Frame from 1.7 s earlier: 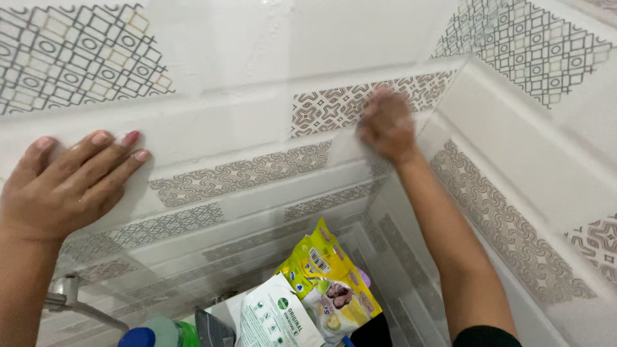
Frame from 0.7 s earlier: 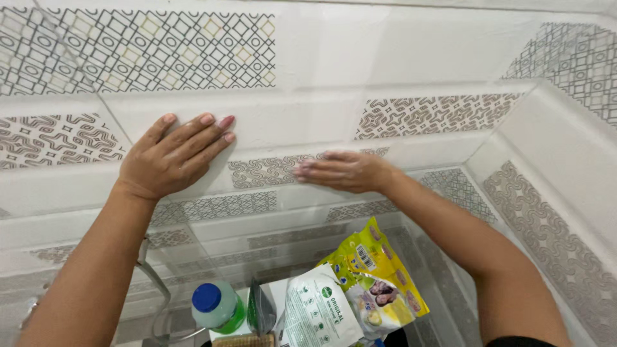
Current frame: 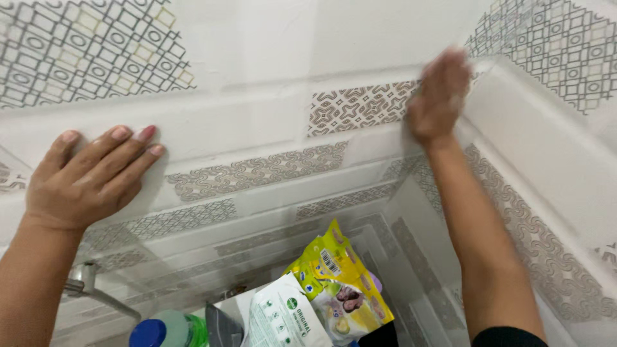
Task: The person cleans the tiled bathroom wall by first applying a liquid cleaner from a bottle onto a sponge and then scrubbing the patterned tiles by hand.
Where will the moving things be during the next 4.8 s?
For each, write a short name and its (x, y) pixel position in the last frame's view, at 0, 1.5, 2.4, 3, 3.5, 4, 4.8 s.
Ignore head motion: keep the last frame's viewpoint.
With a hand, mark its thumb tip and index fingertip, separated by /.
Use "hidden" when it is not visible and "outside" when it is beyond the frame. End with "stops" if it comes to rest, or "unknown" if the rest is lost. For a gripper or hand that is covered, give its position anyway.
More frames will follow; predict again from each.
green and yellow sponge: hidden hidden (433, 88) (367, 143) (372, 143) (361, 175) outside
left hand: (142, 167)/(156, 142) (144, 166)/(165, 142) (147, 175)/(158, 155) (146, 171)/(158, 146) (153, 167)/(171, 146) (156, 183)/(170, 162) outside
right hand: (423, 84)/(440, 50) (264, 160)/(237, 150) (425, 97)/(451, 75) (355, 153)/(377, 134) (358, 153)/(377, 131) (362, 175)/(368, 162) outside/(403, 343)

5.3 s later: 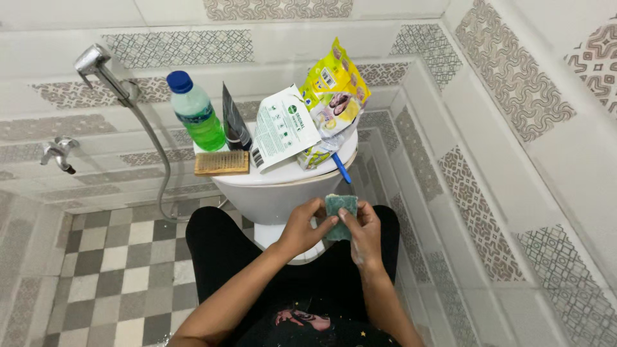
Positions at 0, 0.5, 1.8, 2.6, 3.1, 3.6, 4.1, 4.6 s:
green and yellow sponge: (340, 216) (342, 218) (115, 143) hidden hidden outside outside hidden
left hand: (337, 222)/(330, 211) (338, 222)/(331, 210) (129, 141)/(101, 131) (202, 66)/(228, 63) (235, 68)/(260, 66) outside outside (210, 19)/(238, 13)
right hand: (343, 211)/(347, 208) (347, 218)/(345, 207) (417, 49)/(416, 54) outside (342, 10)/outside outside outside outside

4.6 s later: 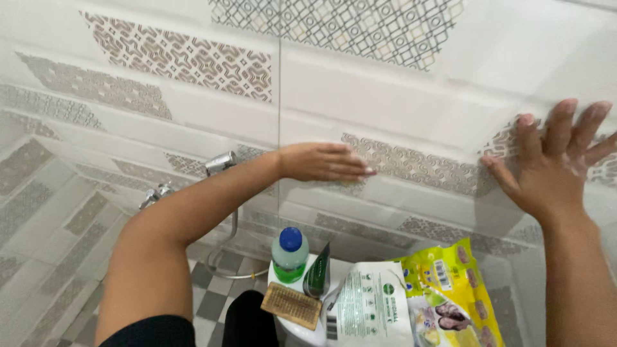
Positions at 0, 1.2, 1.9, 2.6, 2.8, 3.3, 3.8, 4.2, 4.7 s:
green and yellow sponge: hidden (413, 149) (329, 23) (460, 75) (500, 91) outside outside outside outside
left hand: (338, 171)/(368, 177) (409, 141)/(444, 144) (331, 45)/(333, 4) unknown
right hand: (496, 165)/(532, 125) (499, 153)/(553, 103) (490, 168)/(527, 127) (498, 167)/(541, 123) (495, 154)/(544, 108) outside (489, 161)/(493, 135) outside outside

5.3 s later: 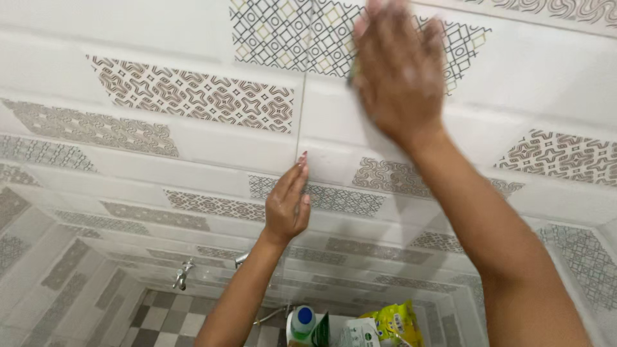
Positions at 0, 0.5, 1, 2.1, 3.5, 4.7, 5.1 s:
green and yellow sponge: (355, 72) outside outside (418, 70) (611, 216) (398, 162) (465, 139)
left hand: (309, 193)/(312, 167) (329, 187)/(320, 160) (352, 188)/(345, 162) (321, 219)/(320, 191) (342, 232)/(330, 195) (335, 225)/(355, 201) (371, 211)/(351, 187)
right hand: (359, 73)/(365, 28) (568, 69)/outside outside (420, 70)/(434, 24) (601, 222)/outside (395, 163)/(407, 137) (461, 150)/(508, 117)

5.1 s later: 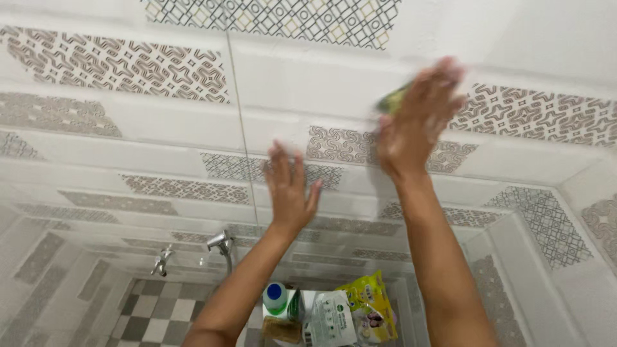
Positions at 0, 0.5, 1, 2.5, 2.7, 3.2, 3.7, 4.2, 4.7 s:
green and yellow sponge: (394, 99) (353, 101) (319, 102) hidden (349, 118) (308, 125) (326, 149) hidden hidden
left hand: (320, 177)/(295, 154) (341, 182)/(366, 179) (369, 120)/(383, 92) (476, 151)/(511, 135) (399, 147)/(416, 120) (337, 139)/(351, 125) (340, 165)/(358, 154) (330, 167)/(345, 164) (311, 188)/(318, 190)
right hand: (393, 111)/(431, 75) (415, 171)/(438, 143) (439, 211)/(452, 161) (501, 269)/(473, 250) (477, 268)/(449, 244) (340, 276)/(339, 255) (338, 265)/(338, 249) (402, 346)/(400, 329) outside

